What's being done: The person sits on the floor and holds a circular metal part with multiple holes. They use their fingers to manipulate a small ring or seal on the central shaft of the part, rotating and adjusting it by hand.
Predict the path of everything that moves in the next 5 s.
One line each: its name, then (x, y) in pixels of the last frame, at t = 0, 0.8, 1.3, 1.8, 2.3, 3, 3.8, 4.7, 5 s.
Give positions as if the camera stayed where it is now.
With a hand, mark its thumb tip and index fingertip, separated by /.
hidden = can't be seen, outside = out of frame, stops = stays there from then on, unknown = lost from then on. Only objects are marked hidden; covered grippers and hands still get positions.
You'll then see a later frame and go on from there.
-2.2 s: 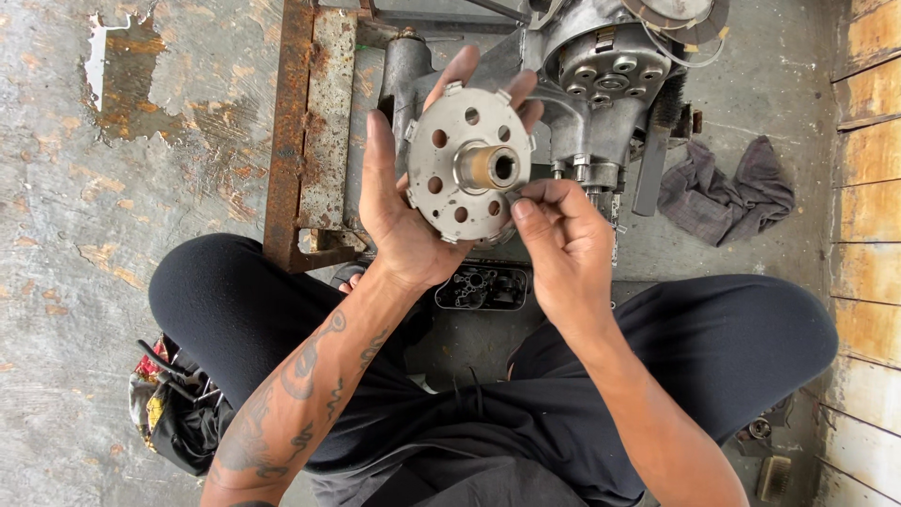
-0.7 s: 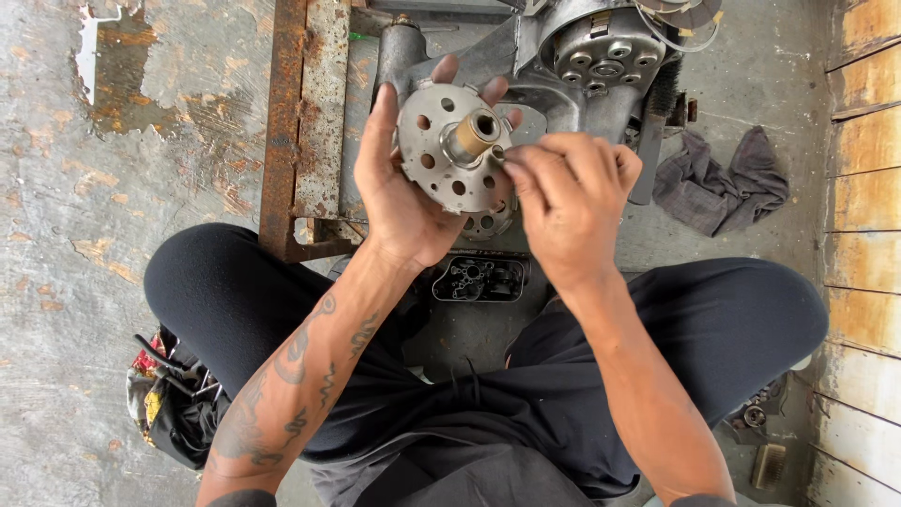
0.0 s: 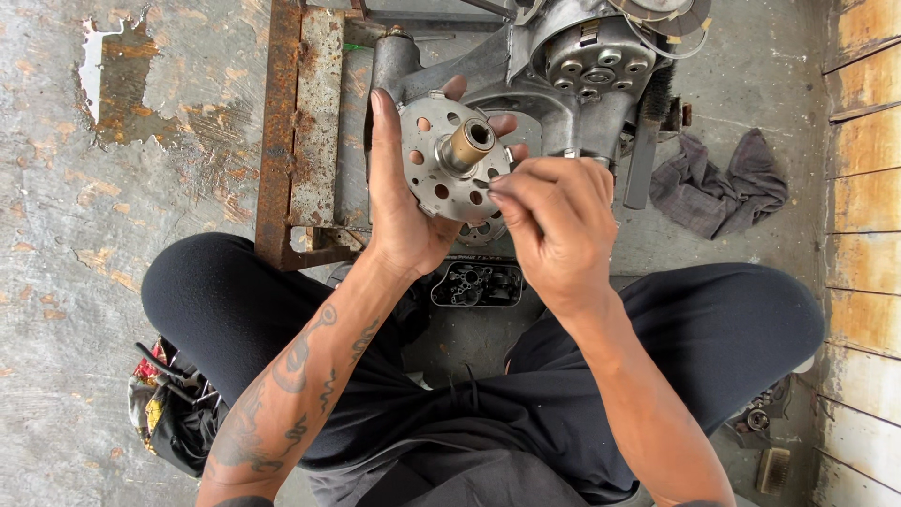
round perforated metal clutch plate with central shaft: (453, 156) (447, 157) (457, 160) (435, 166) (437, 162) (439, 164) (444, 158) (436, 158) (435, 157)
small folded piece of dark sandpaper: (483, 183) (496, 160) (488, 191) (459, 193) (445, 182) (492, 181) hidden (469, 169) (459, 175)
left hand: (371, 103)/(465, 80) (357, 100)/(469, 84) (389, 111)/(432, 66) (375, 106)/(447, 87) (372, 104)/(455, 85) (429, 134)/(448, 70) (412, 130)/(436, 63) (368, 106)/(455, 78) (376, 108)/(450, 75)
right hand: (497, 186)/(498, 183) (505, 155)/(512, 161) (493, 196)/(492, 199) (470, 200)/(473, 192) (456, 190)/(462, 184) (496, 186)/(495, 184) (484, 180)/(483, 187) (480, 170)/(479, 164) (468, 181)/(466, 172)

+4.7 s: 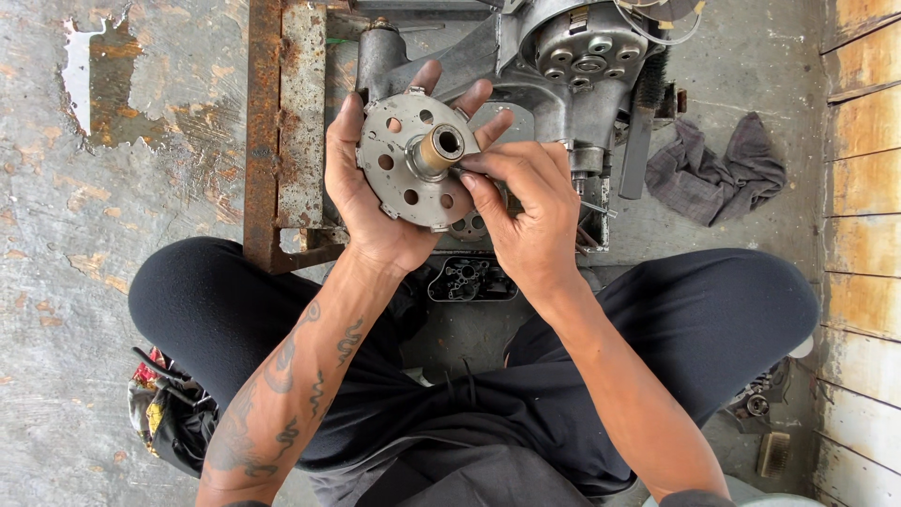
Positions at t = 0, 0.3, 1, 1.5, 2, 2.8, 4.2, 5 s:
round perforated metal clutch plate with central shaft: (421, 158) (421, 157) (440, 159) (430, 157) (443, 188) (431, 167) (447, 191) (452, 206)
small folded piece of dark sandpaper: (456, 168) (446, 174) (486, 162) (518, 152) (470, 174) hidden (485, 179) (466, 186)
left hand: (348, 106)/(438, 74) (357, 108)/(433, 71) (455, 186)/(428, 70) (380, 111)/(473, 56) (410, 153)/(518, 94) (404, 144)/(445, 56) (428, 145)/(521, 108) (461, 154)/(511, 139)
right hand: (468, 169)/(467, 163) (456, 180)/(453, 171) (458, 196)/(456, 214) (535, 162)/(531, 148) (492, 180)/(485, 172) (462, 187)/(459, 190) (496, 178)/(488, 168) (476, 180)/(482, 181)

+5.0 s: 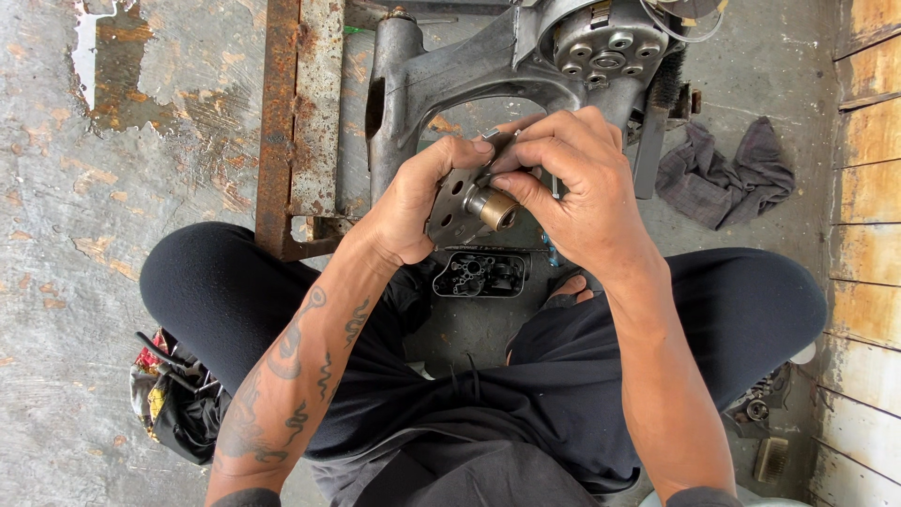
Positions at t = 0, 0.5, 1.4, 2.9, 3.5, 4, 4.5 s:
round perforated metal clutch plate with central shaft: (469, 197) (471, 188) (343, 179) (312, 172) (305, 175) (272, 197) (294, 181)
small folded piece of dark sandpaper: (484, 177) (489, 169) (390, 160) hidden (353, 146) (314, 169) (349, 148)
left hand: (481, 145)/(531, 132) (467, 137)/(535, 106) (291, 156)/(297, 106) (254, 164)/(230, 119) (312, 196)/(298, 132) (305, 200)/(308, 169) (310, 191)/(292, 142)
right hand: (495, 172)/(501, 173) (492, 166)/(500, 160) (381, 169)/(386, 170) (345, 169)/(348, 162) (360, 158)/(356, 135) (343, 171)/(335, 151) (345, 156)/(341, 141)

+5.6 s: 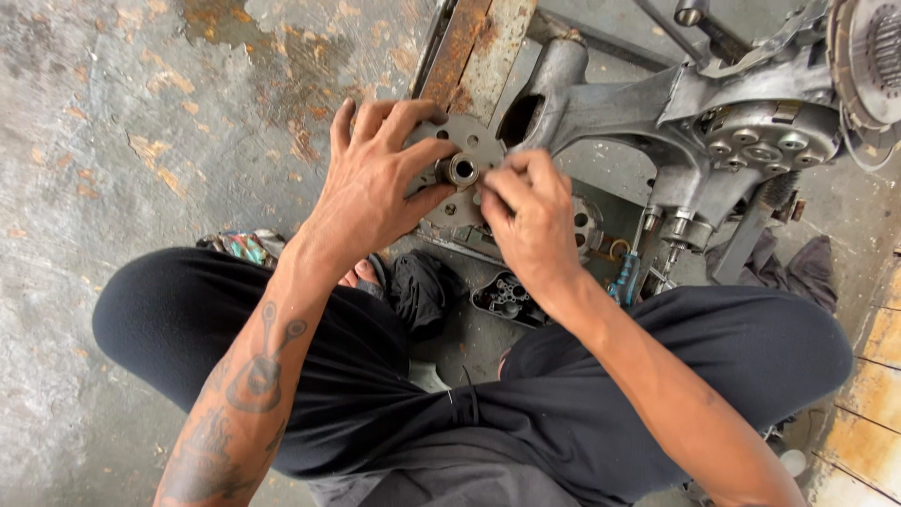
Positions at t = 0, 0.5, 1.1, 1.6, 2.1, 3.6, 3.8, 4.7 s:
small folded piece of dark sandpaper: (481, 186) (495, 168) (487, 170) (483, 179) (481, 184) (490, 162) (487, 175) (484, 177)
left hand: (453, 189)/(452, 149) (463, 189)/(476, 147) (474, 194)/(470, 139) (456, 187)/(455, 154) (456, 183)/(457, 152) (477, 187)/(458, 139) (449, 192)/(453, 143) (455, 180)/(457, 142)
right hand: (482, 190)/(489, 185) (504, 175)/(501, 167) (489, 174)/(488, 160) (485, 181)/(491, 181) (481, 187)/(489, 188) (495, 164)/(494, 155) (487, 177)/(492, 170) (489, 187)/(480, 184)

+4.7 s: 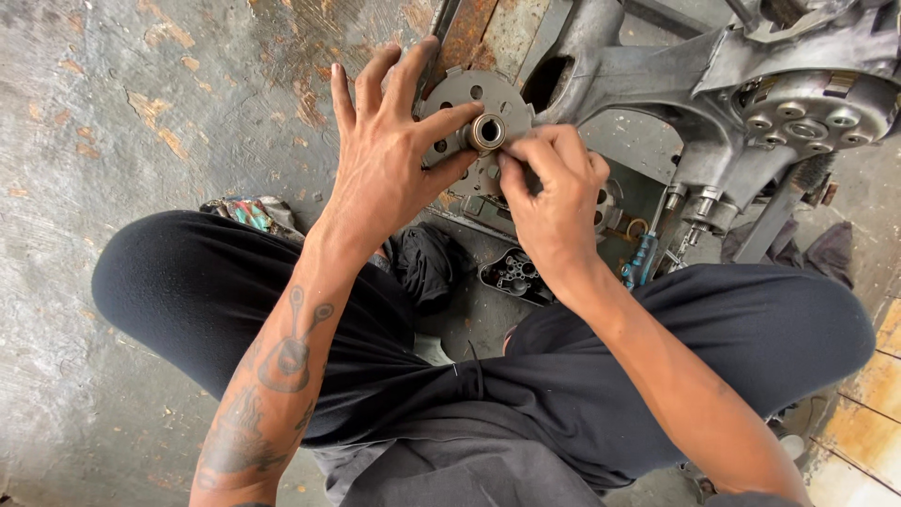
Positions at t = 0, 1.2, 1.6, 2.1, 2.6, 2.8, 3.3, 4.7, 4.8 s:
small folded piece of dark sandpaper: (504, 149) (517, 139) (505, 150) (479, 167) (518, 141) (513, 144) (507, 159) (511, 156) (515, 141)
left hand: (472, 152)/(476, 109) (506, 158)/(473, 119) (469, 153)/(476, 118) (473, 144)/(476, 114) (506, 164)/(489, 124) (506, 161)/(493, 122) (480, 158)/(482, 121) stops
right hand: (508, 161)/(499, 157) (518, 145)/(515, 134) (509, 154)/(509, 157) (488, 174)/(484, 173) (528, 149)/(526, 142) (514, 152)/(516, 136) (511, 165)/(514, 167) (509, 167)/(516, 164) (522, 146)/(521, 142)

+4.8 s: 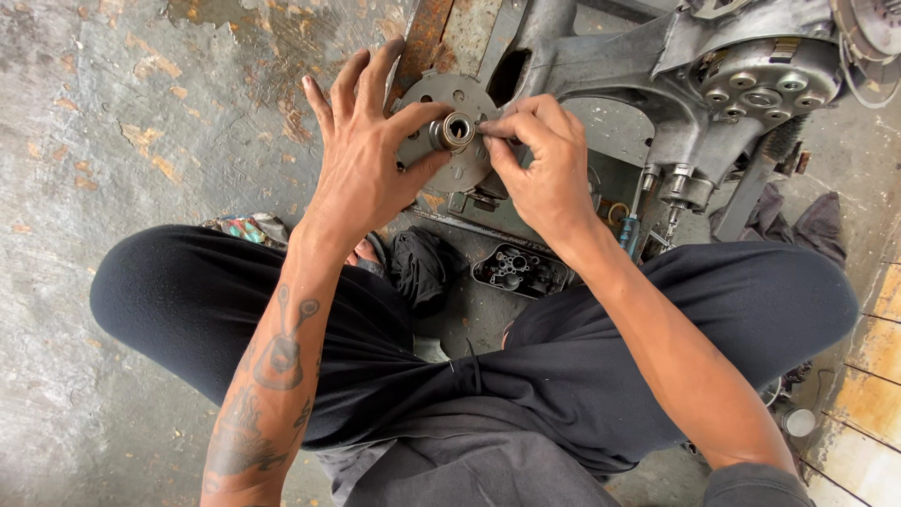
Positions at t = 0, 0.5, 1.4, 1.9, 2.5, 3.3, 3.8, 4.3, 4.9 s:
small folded piece of dark sandpaper: (480, 131) (485, 118) (474, 142) (466, 148) (464, 152) (504, 125) (484, 130) (482, 130) (479, 139)
left hand: (448, 154)/(451, 114) (471, 138)/(442, 107) (439, 146)/(440, 115) (440, 145)/(438, 113) (440, 145)/(437, 112) (462, 145)/(464, 100) (477, 141)/(457, 99) (452, 141)/(442, 116) (453, 141)/(442, 116)
right hand: (487, 135)/(485, 130) (497, 125)/(493, 123) (478, 153)/(476, 144) (472, 158)/(476, 154) (465, 163)/(471, 159) (515, 129)/(512, 126) (490, 135)/(486, 125) (483, 135)/(485, 137) (480, 140)/(487, 146)

